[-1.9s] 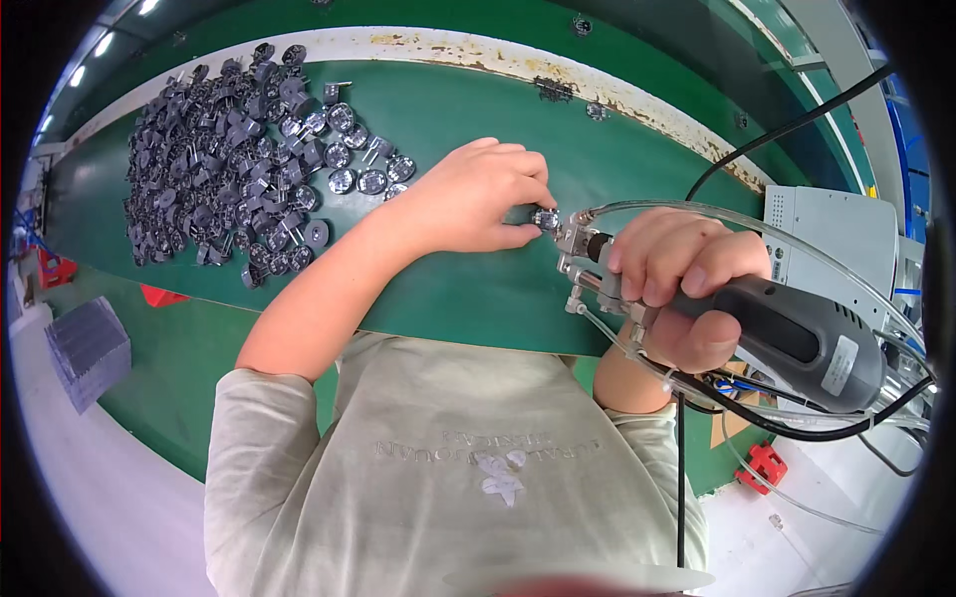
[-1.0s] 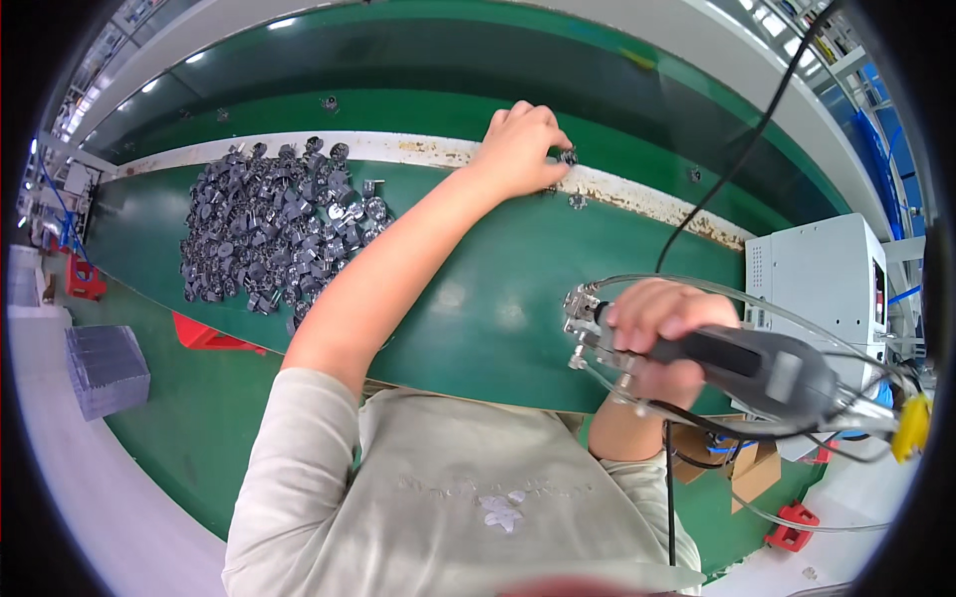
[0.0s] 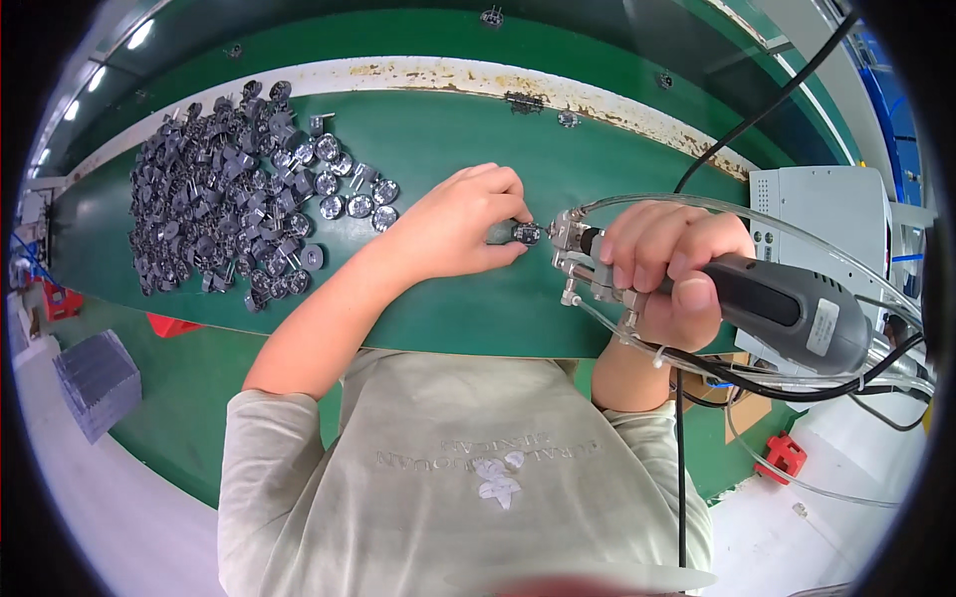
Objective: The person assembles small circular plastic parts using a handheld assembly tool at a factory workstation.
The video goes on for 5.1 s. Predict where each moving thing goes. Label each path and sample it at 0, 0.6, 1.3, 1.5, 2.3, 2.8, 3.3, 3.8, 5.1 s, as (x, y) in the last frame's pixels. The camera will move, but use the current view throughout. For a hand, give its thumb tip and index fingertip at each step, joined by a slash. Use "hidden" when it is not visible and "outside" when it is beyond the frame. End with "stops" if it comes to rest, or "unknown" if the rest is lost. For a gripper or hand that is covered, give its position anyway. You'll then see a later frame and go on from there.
gray electric screwdriver: (747, 294) (736, 289) (767, 342) (742, 314) (708, 323) (779, 321) (751, 303) (754, 288) (752, 319)
small round black plastic part: (526, 233) (520, 230) (522, 234) (525, 231) (529, 231) (485, 46) (444, 25) stops
small round black plastic part: (665, 81) (665, 81) (665, 81) (665, 81) (665, 81) (665, 81) (561, 41) (530, 222) (532, 228)
left hand: (515, 248)/(521, 222) (520, 247)/(524, 222) (522, 247)/(526, 219) (516, 245)/(528, 219) (518, 245)/(530, 221) (480, 58)/(475, 37) (545, 62)/(540, 44) (520, 241)/(529, 209) (532, 242)/(545, 223)
right hand: (670, 283)/(683, 264) (678, 292)/(682, 262) (719, 379)/(721, 305) (710, 344)/(692, 283) (556, 310)/(606, 279) (739, 359)/(715, 271) (671, 287)/(696, 268) (696, 291)/(697, 256) (725, 381)/(719, 289)

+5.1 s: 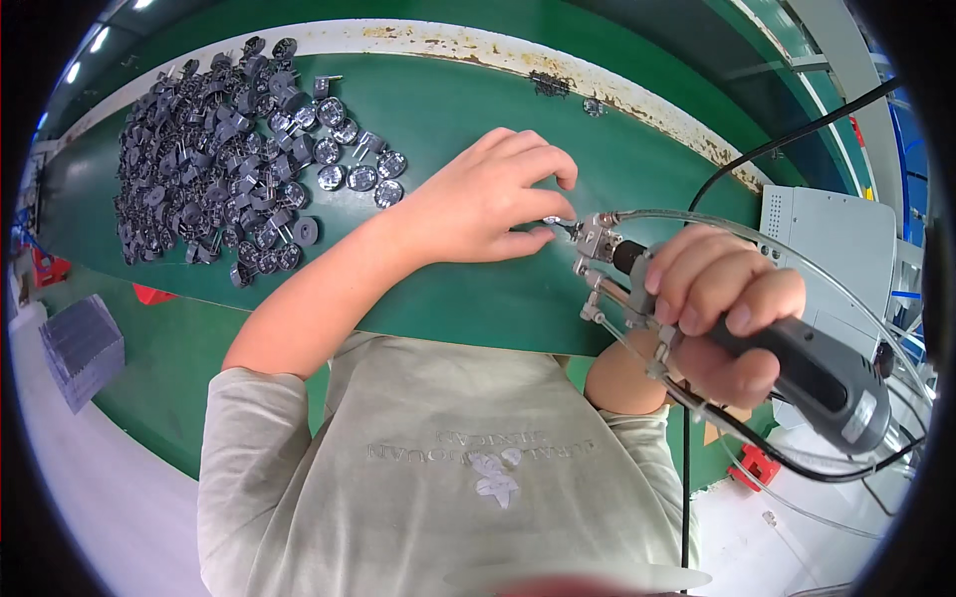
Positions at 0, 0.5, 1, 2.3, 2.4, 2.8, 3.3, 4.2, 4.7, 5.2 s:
gray electric screwdriver: (777, 355) (774, 367) (778, 307) (778, 366) (780, 365) (778, 365) (776, 307) (772, 308) (769, 269) (781, 350)
left hand: (543, 233)/(560, 215) (540, 231)/(536, 220) (532, 228)/(548, 197) (541, 231)/(546, 222) (542, 231)/(543, 223) (541, 231)/(540, 221) (537, 228)/(551, 197) stops
right hand: (743, 414)/(747, 319) (732, 452)/(745, 342) (739, 316)/(731, 268) (750, 444)/(751, 340) (756, 441)/(756, 338) (759, 442)/(759, 336) (756, 338)/(738, 270) (738, 335)/(732, 271) (688, 239)/(694, 231) (748, 391)/(739, 310)

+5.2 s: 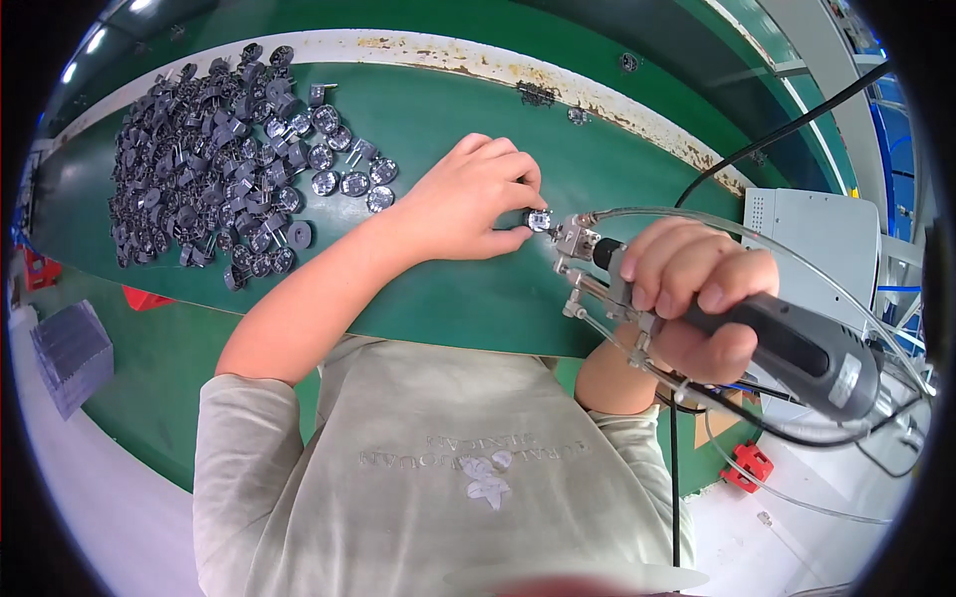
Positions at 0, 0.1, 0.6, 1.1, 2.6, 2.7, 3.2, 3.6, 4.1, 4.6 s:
gray electric screwdriver: (762, 331) (753, 318) (744, 318) (743, 317) (793, 368) (790, 347) (782, 304) (777, 280) (771, 286) (764, 280)
small round black plastic part: (539, 219) (539, 217) (539, 219) (539, 219) (559, 49) (553, 38) (524, 10) (524, 10) (524, 10) hidden
small round black plastic part: hidden hidden hidden hidden hidden hidden (514, 70) (525, 198) (535, 212) (538, 213)
left hand: (519, 232)/(535, 209) (520, 230)/(535, 208) (521, 230)/(533, 211) (520, 229)/(534, 210) (541, 78)/(545, 55) (535, 59)/(540, 35) (529, 89)/(516, 69) (525, 221)/(533, 174) (523, 225)/(533, 201) (523, 226)/(532, 201)
right hand: (731, 371)/(718, 297) (721, 355)/(708, 285) (701, 345)/(699, 284) (707, 358)/(701, 285) (753, 404)/(760, 318) (745, 380)/(750, 294) (694, 291)/(742, 260) (685, 254)/(727, 243) (718, 273)/(723, 247) (704, 271)/(714, 242)

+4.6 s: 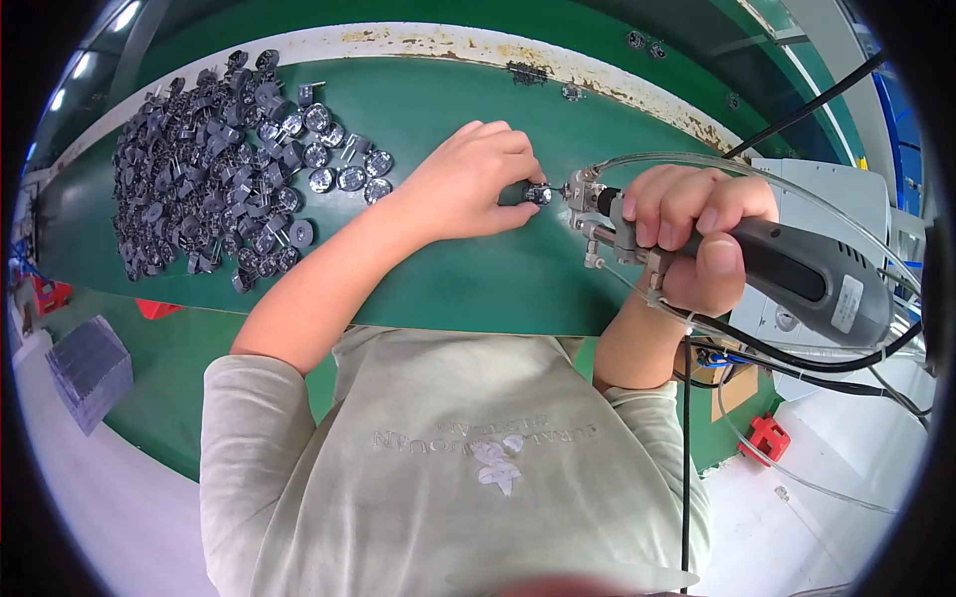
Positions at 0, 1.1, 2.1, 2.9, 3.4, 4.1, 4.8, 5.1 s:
gray electric screwdriver: (765, 260) (746, 257) (766, 274) (742, 276) (736, 279) (729, 262) (783, 257) (779, 271)
small round black plastic part: (538, 194) (535, 193) (537, 189) (530, 189) (527, 191) (535, 200) outside outside
small round black plastic part: (733, 100) (733, 100) (733, 100) (733, 100) (733, 100) (733, 100) (733, 100) (665, 125)
small round black plastic part: (656, 51) (656, 51) (656, 51) (656, 51) (656, 51) (656, 51) (572, 133) (547, 160)
left hand: (524, 207)/(531, 182) (527, 208)/(533, 181) (525, 205)/(538, 181) (526, 206)/(538, 183) (526, 207)/(540, 183) (521, 208)/(531, 188) outside (559, 16)/outside
right hand: (701, 251)/(713, 219) (651, 241)/(684, 214) (713, 285)/(708, 233) (682, 292)/(682, 240) (681, 299)/(678, 244) (671, 272)/(659, 233) (723, 271)/(743, 211) (716, 277)/(734, 217)

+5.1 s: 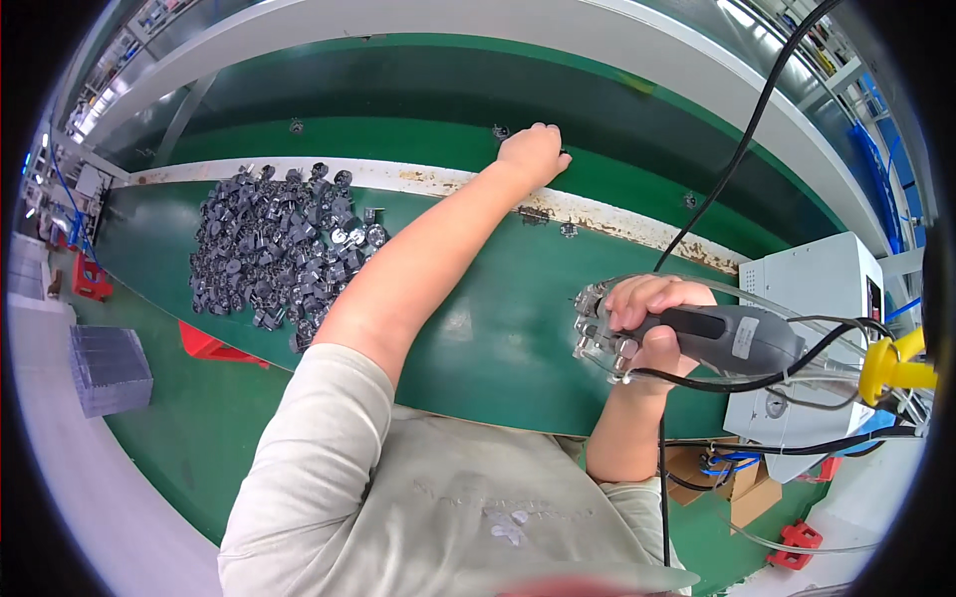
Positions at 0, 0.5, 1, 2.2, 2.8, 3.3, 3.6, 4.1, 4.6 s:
gray electric screwdriver: (702, 333) (703, 338) (675, 322) (677, 351) (655, 330) (645, 327) (647, 343) (720, 371) (706, 339)
small round black plastic part: (560, 213) (530, 299) (523, 301) (530, 308) (529, 307) (530, 306) (532, 307) (538, 172) (486, 131)
small round black plastic part: (527, 271) (515, 304) stops
small round black plastic part: (689, 200) (689, 200) (689, 200) (689, 200) (689, 200) (689, 200) (689, 200) (689, 200) (541, 159)
left hand: (568, 159)/(551, 143) (530, 320)/(538, 295) (528, 323)/(534, 304) (526, 324)/(534, 305) (524, 322)/(535, 304) (525, 322)/(534, 305) (526, 321)/(533, 307) (531, 184)/(522, 173) (549, 176)/(546, 156)
right hand: (638, 342)/(662, 301) (666, 357)/(667, 321) (633, 326)/(635, 303) (637, 383)/(646, 336) (608, 347)/(612, 316) (594, 341)/(602, 316) (543, 342)/(572, 327) (685, 405)/(680, 338) (643, 347)/(664, 316)

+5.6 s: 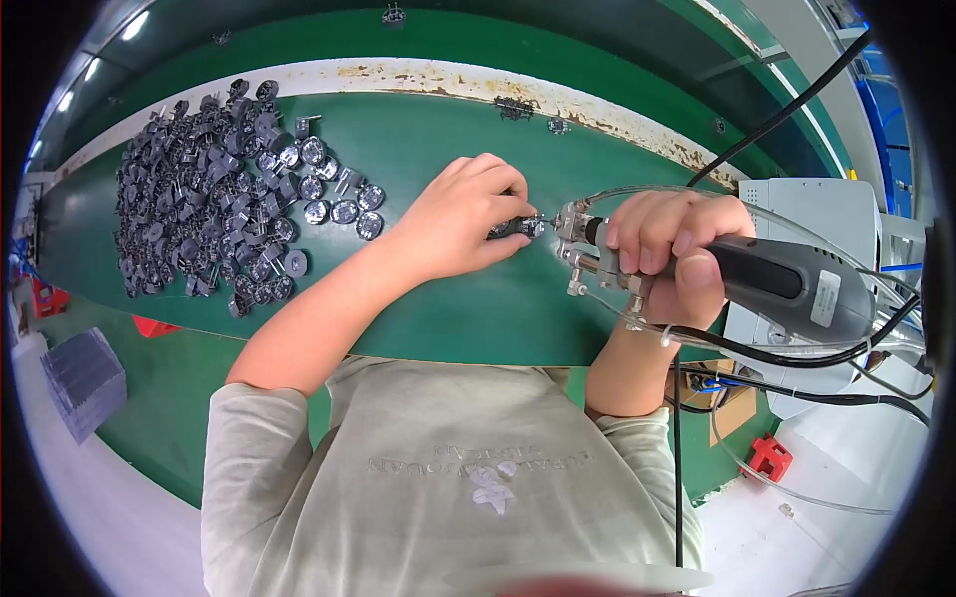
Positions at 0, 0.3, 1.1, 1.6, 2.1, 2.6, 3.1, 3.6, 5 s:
gray electric screwdriver: (747, 273) (741, 273) (764, 316) (736, 287) (735, 293) (739, 290) (734, 291) (731, 294) (741, 268)
small round black plastic part: (533, 227) (530, 226) (529, 226) (529, 226) (530, 228) (530, 226) (530, 226) (533, 227) (452, 20)
small round black plastic part: (720, 125) (720, 125) (720, 125) (720, 125) (720, 125) (720, 125) (720, 125) (720, 125) (553, 49)
left hand: (515, 241)/(525, 215) (514, 240)/(526, 216) (514, 238)/(527, 214) (514, 238)/(529, 214) (515, 238)/(531, 215) (516, 238)/(532, 215) (516, 238)/(532, 215) (515, 240)/(533, 216) (546, 62)/(544, 38)
right hand: (676, 264)/(686, 240) (647, 258)/(674, 242) (715, 345)/(706, 282) (670, 302)/(669, 258) (669, 314)/(665, 260) (672, 315)/(669, 262) (667, 324)/(669, 265) (681, 320)/(665, 269) (660, 276)/(697, 233)

